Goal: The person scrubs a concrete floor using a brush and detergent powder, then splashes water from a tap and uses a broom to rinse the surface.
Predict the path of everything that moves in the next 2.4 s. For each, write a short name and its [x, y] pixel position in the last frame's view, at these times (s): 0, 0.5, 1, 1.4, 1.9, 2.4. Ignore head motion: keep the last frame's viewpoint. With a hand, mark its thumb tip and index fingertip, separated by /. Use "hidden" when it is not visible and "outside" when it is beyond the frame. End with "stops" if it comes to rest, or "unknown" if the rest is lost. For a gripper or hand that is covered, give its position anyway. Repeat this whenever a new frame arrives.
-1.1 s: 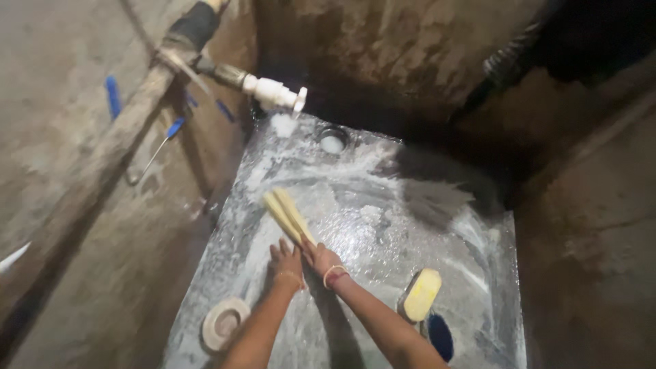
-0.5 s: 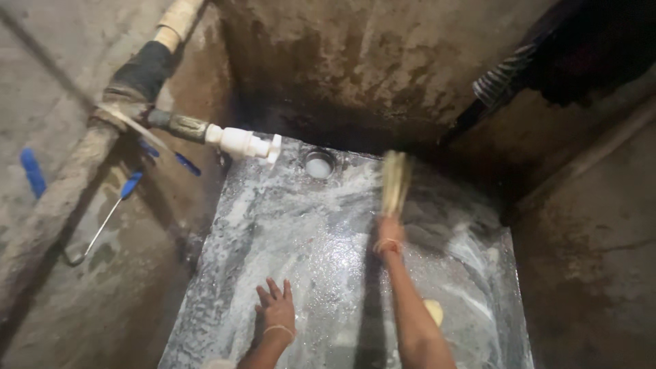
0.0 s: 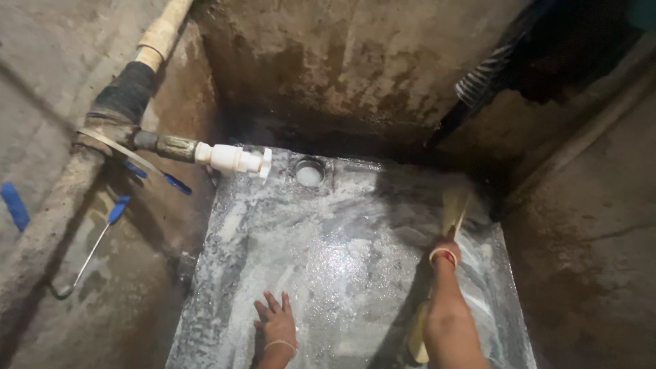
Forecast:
short yellow stick broom: [453, 213] [360, 206] [492, 306] [539, 354] [530, 336] [517, 287]
left hand: [292, 345]/[282, 292] [292, 347]/[282, 294] [297, 348]/[288, 295] [337, 336]/[320, 287] stops
right hand: [424, 238]/[430, 244] [371, 237]/[374, 240] [497, 332]/[504, 337] outside/[547, 368] outside/[528, 363] [511, 326]/[523, 308]

